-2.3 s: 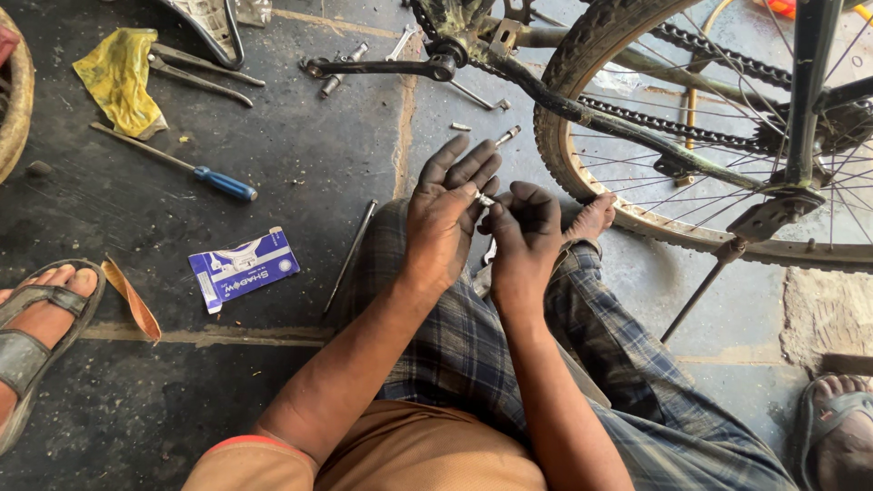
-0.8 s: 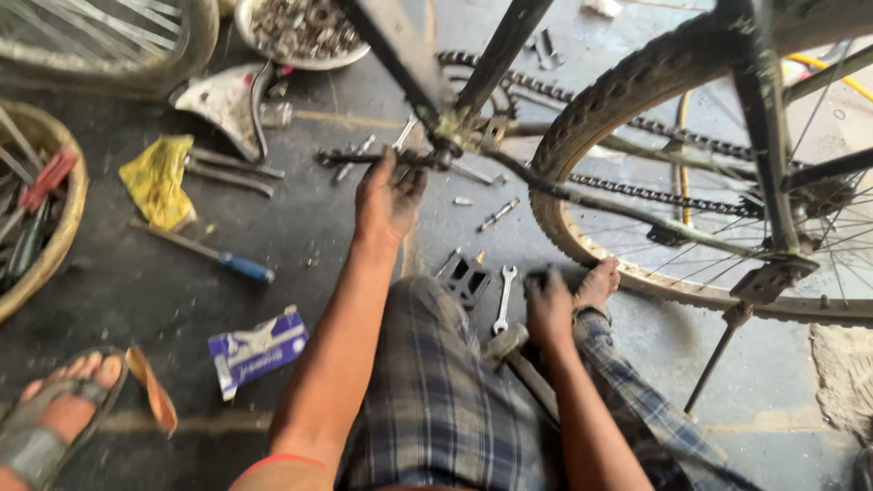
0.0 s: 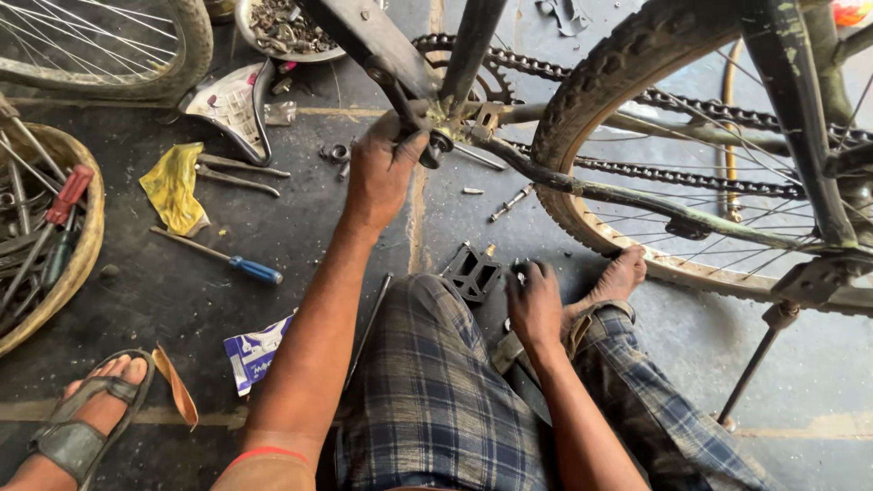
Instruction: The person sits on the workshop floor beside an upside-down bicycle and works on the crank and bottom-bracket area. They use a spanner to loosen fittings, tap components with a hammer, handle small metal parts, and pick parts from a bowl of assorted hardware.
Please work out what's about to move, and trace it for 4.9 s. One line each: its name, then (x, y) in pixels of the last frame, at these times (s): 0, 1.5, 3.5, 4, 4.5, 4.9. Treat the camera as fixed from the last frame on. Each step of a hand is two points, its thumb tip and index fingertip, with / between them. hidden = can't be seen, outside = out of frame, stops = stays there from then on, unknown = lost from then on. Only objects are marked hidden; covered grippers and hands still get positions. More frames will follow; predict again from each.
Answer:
black crank arm: (402, 106) (472, 181) (430, 168) (432, 188) stops
left hand: (427, 132)/(425, 106) (325, 9)/outside unknown
right hand: (507, 270)/(517, 264) (531, 210)/(521, 213) (434, 165)/(429, 162) (540, 283)/(546, 270) (567, 296)/(582, 286) (568, 314)/(577, 300)

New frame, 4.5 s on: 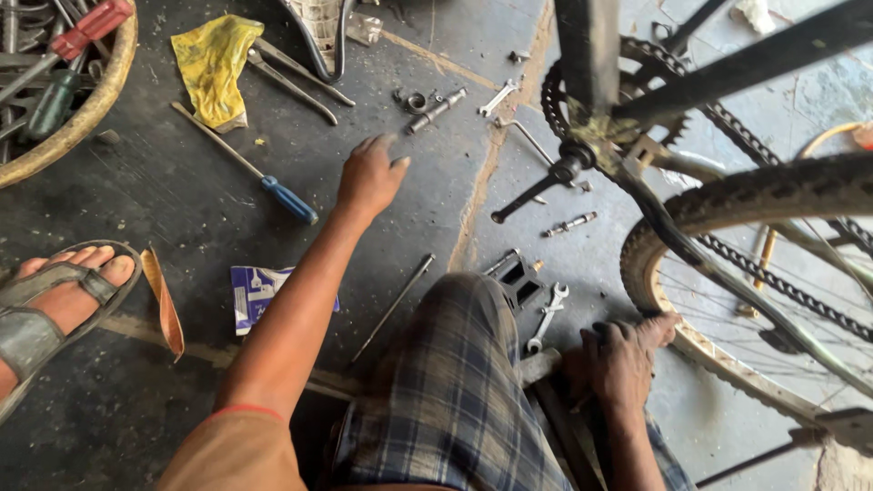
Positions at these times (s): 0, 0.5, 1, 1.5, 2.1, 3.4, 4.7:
white bowl of hardware: outside outside outside outside (422, 78) (428, 173) (443, 167)
left hand: (406, 159)/(391, 135) (476, 131)/(465, 86) outside outside (429, 160)/(426, 160) (459, 244)/(437, 256) (490, 327)/(482, 322)
right hand: (586, 334)/(601, 327) (578, 349)/(589, 338) (580, 336)/(597, 333) (573, 330)/(585, 326) (578, 333)/(593, 329) (574, 338)/(587, 330) (496, 335)/(502, 324)

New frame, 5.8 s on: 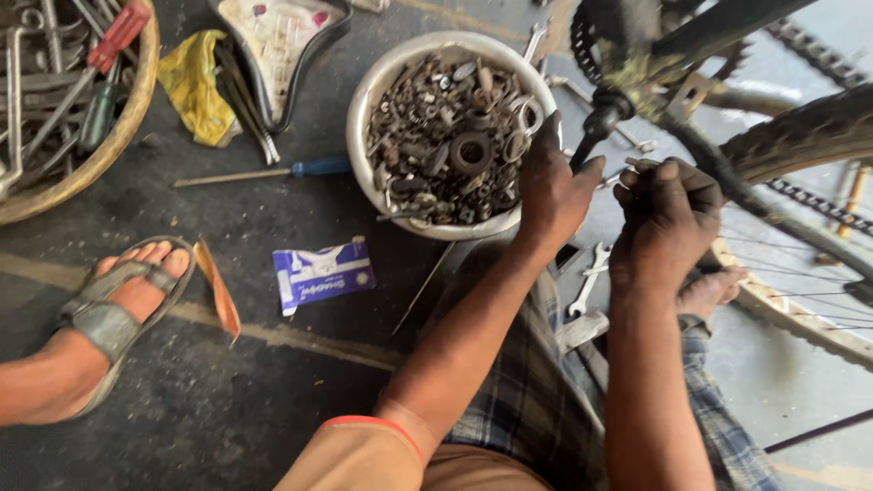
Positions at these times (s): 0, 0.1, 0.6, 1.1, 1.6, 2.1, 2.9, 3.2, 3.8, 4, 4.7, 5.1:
silver cotter pin: (637, 164) (647, 150) (614, 139) (614, 139) hidden hidden hidden (617, 133) stops
black crank arm: (588, 142) (592, 135) (578, 138) (576, 138) (568, 151) (568, 151) (573, 141) (579, 138) (576, 129) stops
wooden-handled hammer: (587, 344) (587, 344) hidden hidden hidden hidden hidden (583, 344) (618, 325) (696, 319) (613, 227) (630, 241)
left hand: (598, 165)/(551, 117) (606, 165)/(567, 117) (588, 156)/(576, 144) (577, 166)/(574, 136) (512, 224)/(524, 151) (516, 165)/(525, 98) (559, 135)/(565, 141) (571, 135)/(585, 147) (570, 130)/(581, 143) (570, 130)/(583, 139) (572, 136)/(580, 141) (580, 133)/(574, 143)
right hand: (664, 169)/(663, 179) (670, 156)/(666, 169) (633, 150)/(628, 159) (625, 143)/(620, 152) (603, 139)/(592, 148) (597, 134)/(595, 137) (597, 157)/(594, 147) (582, 340)/(593, 323) (604, 351)/(615, 331) (669, 340)/(646, 312) (637, 187)/(608, 191) (647, 202)/(621, 211)

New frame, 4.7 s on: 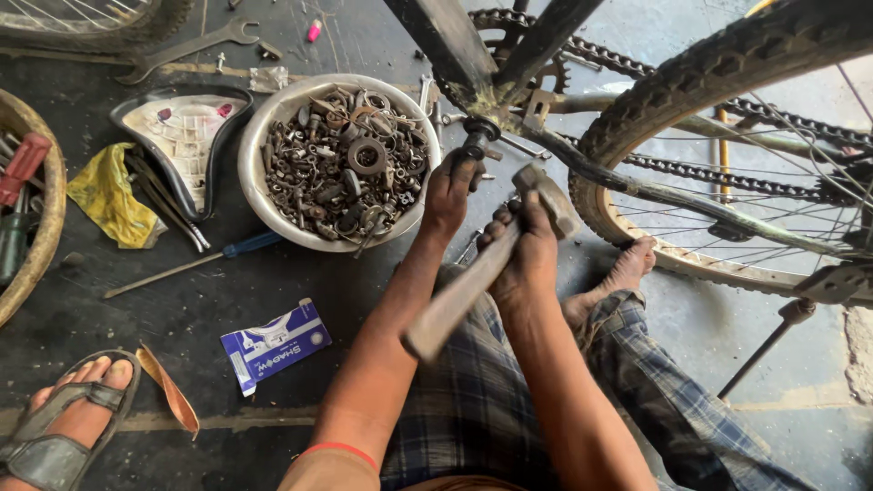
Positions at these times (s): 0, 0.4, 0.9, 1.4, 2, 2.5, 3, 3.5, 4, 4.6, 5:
black crank arm: (469, 155) (471, 154) (473, 152) (472, 152) (472, 154) (470, 151) (472, 153) (468, 151) (465, 148) (468, 160) (461, 174)
wooden-handled hammer: (518, 232) (536, 240) (520, 221) (528, 217) (538, 241) (563, 259) (556, 263) (505, 223) (521, 221) (554, 341) (545, 340)
left hand: (470, 161)/(480, 164) (476, 157)/(476, 166) (477, 156)/(478, 165) (475, 158)/(477, 158) (475, 156)/(476, 164) (471, 158)/(477, 166) (470, 158)/(478, 168) (466, 154)/(475, 164) (468, 153)/(472, 162) (477, 181)/(467, 157) (418, 207)/(414, 187)
right hand: (532, 191)/(510, 201) (543, 202)/(525, 215) (530, 192)/(515, 207) (529, 197)/(521, 211) (554, 202)/(535, 217) (579, 217)/(557, 226) (561, 219)/(539, 231) (530, 198)/(514, 210) (519, 204)/(507, 218) (537, 329)/(536, 336) (531, 335)/(526, 344)

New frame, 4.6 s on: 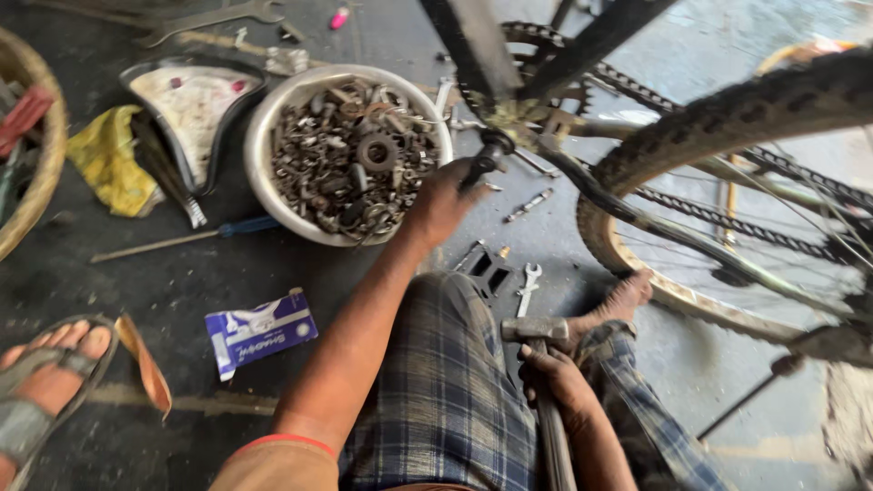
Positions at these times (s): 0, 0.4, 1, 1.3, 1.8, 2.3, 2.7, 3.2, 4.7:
black crank arm: (477, 169) (468, 182) (464, 182) (471, 167) (420, 89) (464, 83) (575, 135) (555, 205) hidden
white bowl of hardware: (349, 154) (348, 148) (337, 106) stops
left hand: (484, 192)/(477, 166) (421, 209)/(419, 189) (435, 188)/(441, 205) (450, 166)/(464, 165) (449, 109)/(448, 112) (487, 127)/(476, 127) (496, 177)/(518, 126) (541, 216)/(546, 184) unknown
right hand: (525, 347)/(523, 354) (519, 352)/(512, 361) (518, 345)/(508, 354) (520, 345)/(512, 354) (516, 347)/(507, 354) (513, 346)/(505, 355) (512, 340)/(497, 340) (514, 342)/(501, 345) (540, 311)/(541, 292)

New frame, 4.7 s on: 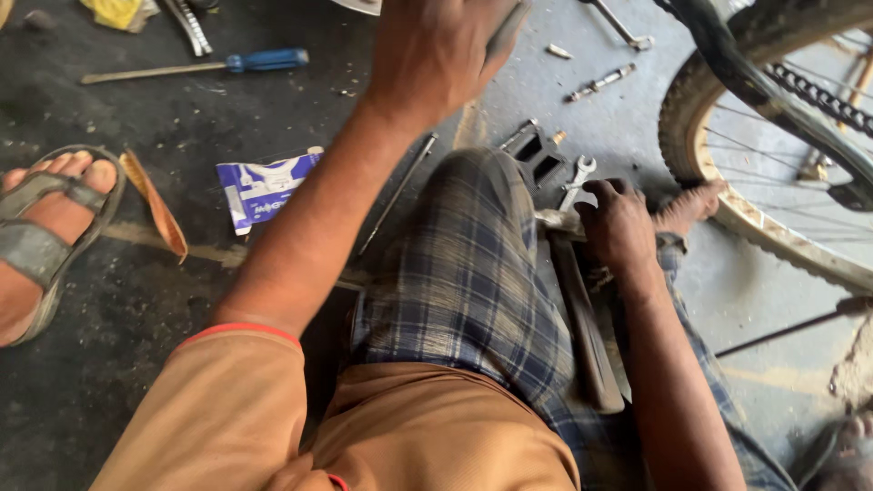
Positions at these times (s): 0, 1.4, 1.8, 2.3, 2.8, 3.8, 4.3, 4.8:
wooden-handled hammer: (566, 259) (762, 255) (777, 245) outside outside (571, 247) stops
long thin steel rod: (398, 192) outside outside outside outside (366, 109) (330, 120) (330, 120)
right hand: (580, 209)/(585, 189) (685, 299)/(695, 264) (685, 291)/(707, 250) outside outside (567, 280)/(573, 268) unknown

